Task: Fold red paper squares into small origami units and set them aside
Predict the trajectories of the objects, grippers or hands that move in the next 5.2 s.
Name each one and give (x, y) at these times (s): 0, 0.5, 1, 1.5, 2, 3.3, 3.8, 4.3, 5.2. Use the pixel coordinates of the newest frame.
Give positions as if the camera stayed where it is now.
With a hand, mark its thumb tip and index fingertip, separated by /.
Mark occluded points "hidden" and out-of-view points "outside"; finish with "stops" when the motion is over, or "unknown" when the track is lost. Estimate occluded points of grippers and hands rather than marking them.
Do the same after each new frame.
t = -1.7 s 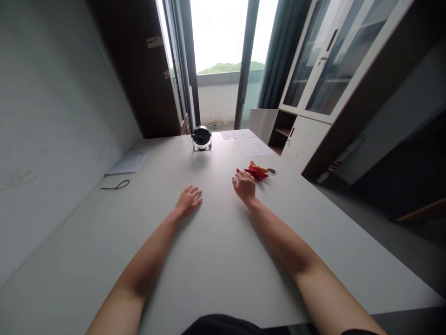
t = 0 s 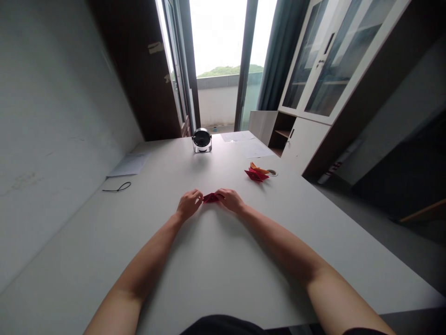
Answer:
red origami paper: (210, 197) (211, 198) (201, 196) (204, 194) (209, 196) (202, 197) (204, 196) (206, 196) (204, 187)
left hand: (202, 199)/(203, 199) (205, 200)/(205, 201) (188, 188)/(191, 192) (192, 190)/(191, 195) (207, 195)/(207, 199) (203, 194)/(202, 193) (207, 197)/(204, 196) unknown
right hand: (218, 195)/(214, 197) (217, 196)/(214, 198) (216, 196)/(213, 198) (221, 189)/(219, 190) (218, 187)/(219, 187) (212, 194)/(213, 197) (210, 197)/(206, 193) (211, 197)/(210, 195) (217, 193)/(214, 190)

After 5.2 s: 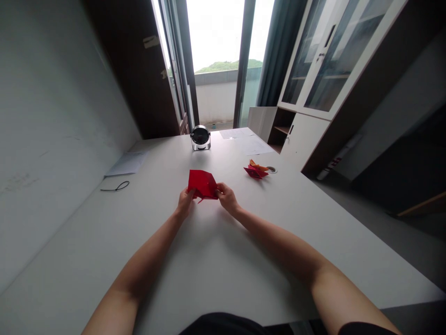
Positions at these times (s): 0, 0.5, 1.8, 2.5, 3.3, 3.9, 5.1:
red origami paper: (203, 185) (206, 192) (208, 201) (210, 198) (197, 194) (165, 189) (160, 191)
red origami paper: (254, 173) (254, 173) (254, 173) (254, 173) (254, 173) (253, 172) (207, 199)
left hand: (195, 188)/(197, 190) (191, 186)/(194, 188) (188, 187)/(185, 189) (193, 194)/(196, 192) (205, 204)/(205, 194) (184, 191)/(180, 186) (201, 199)/(201, 200)
right hand: (216, 191)/(213, 188) (217, 190)/(216, 182) (226, 185)/(227, 188) (229, 183)/(229, 186) (224, 188)/(223, 189) (257, 177)/(256, 175) (215, 197)/(212, 199)

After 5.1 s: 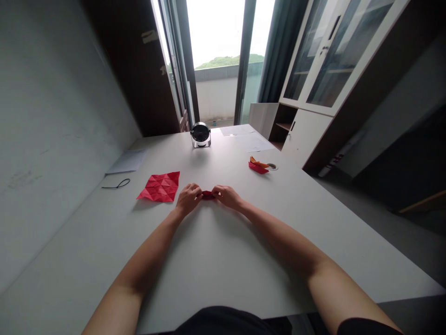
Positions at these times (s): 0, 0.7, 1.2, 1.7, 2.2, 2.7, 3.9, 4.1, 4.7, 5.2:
left hand: (202, 196)/(202, 197) (194, 184)/(193, 189) (196, 186)/(194, 189) (214, 198)/(214, 194) (207, 190)/(209, 189) (206, 190)/(206, 185) unknown
right hand: (215, 194)/(213, 196) (218, 188)/(216, 190) (221, 185)/(219, 186) (220, 184)/(218, 185) (219, 183)/(220, 182) (216, 185)/(217, 184) (218, 187)/(215, 188) (220, 187)/(216, 186) (211, 191)/(209, 188) (216, 185)/(215, 188)

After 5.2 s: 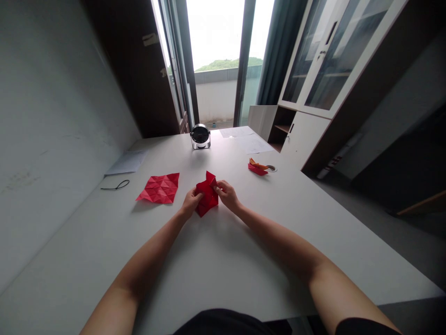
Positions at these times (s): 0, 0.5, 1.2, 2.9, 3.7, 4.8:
left hand: (205, 193)/(206, 189) (201, 189)/(202, 185) (199, 187)/(202, 184) (193, 186)/(195, 187) (195, 188)/(194, 189) (190, 186)/(189, 186)
right hand: (215, 187)/(215, 189) (220, 183)/(223, 182) (213, 190)/(214, 188) (221, 183)/(222, 184) stops

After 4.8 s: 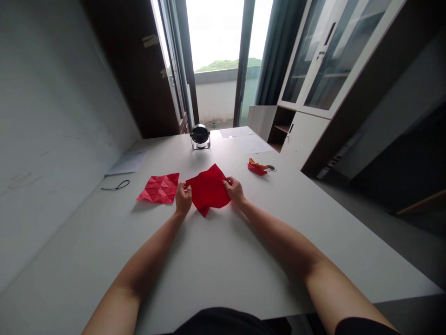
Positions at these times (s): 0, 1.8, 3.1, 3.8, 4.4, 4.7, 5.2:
red origami paper: (208, 190) (159, 184) (146, 189) stops
red origami paper: (257, 170) (257, 170) (216, 182) (205, 194) (205, 196) stops
left hand: (189, 186)/(189, 186) (140, 182)/(145, 184) (174, 187)/(176, 183) (198, 193)/(200, 192) (198, 196)/(200, 196) (201, 196)/(201, 198) (206, 198)/(205, 200)
right hand: (224, 181)/(222, 183) (236, 173)/(235, 176) (227, 183)/(224, 183) (215, 193)/(213, 195) (215, 194)/(213, 197) (213, 195)/(212, 197) (210, 195)/(214, 198)

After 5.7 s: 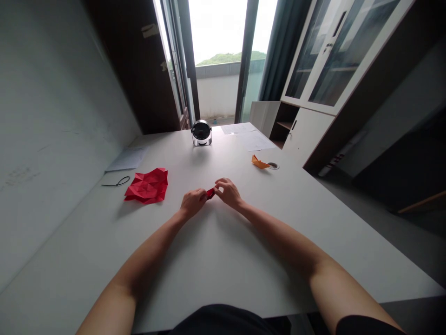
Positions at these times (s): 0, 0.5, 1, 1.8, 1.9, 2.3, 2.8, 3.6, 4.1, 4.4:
red origami paper: (210, 194) (208, 189) (209, 183) (211, 183) (211, 186) (210, 191) (212, 195) (208, 194) (205, 193) (203, 195)
left hand: (205, 196)/(206, 199) (203, 194)/(203, 195) (199, 187)/(196, 187) (196, 190)/(196, 189) (197, 191)/(198, 190) (201, 196)/(205, 193) (203, 201)/(210, 192) (208, 197)/(209, 195) (208, 193)/(206, 190) (202, 189)/(196, 187)
right hand: (216, 189)/(216, 192) (218, 184)/(216, 186) (226, 177)/(226, 180) (231, 174)/(232, 176) (229, 176)/(231, 178) (215, 188)/(215, 191) (214, 191)/(216, 193) (218, 193)/(215, 193) (216, 192)/(211, 194) (216, 193)/(210, 193)

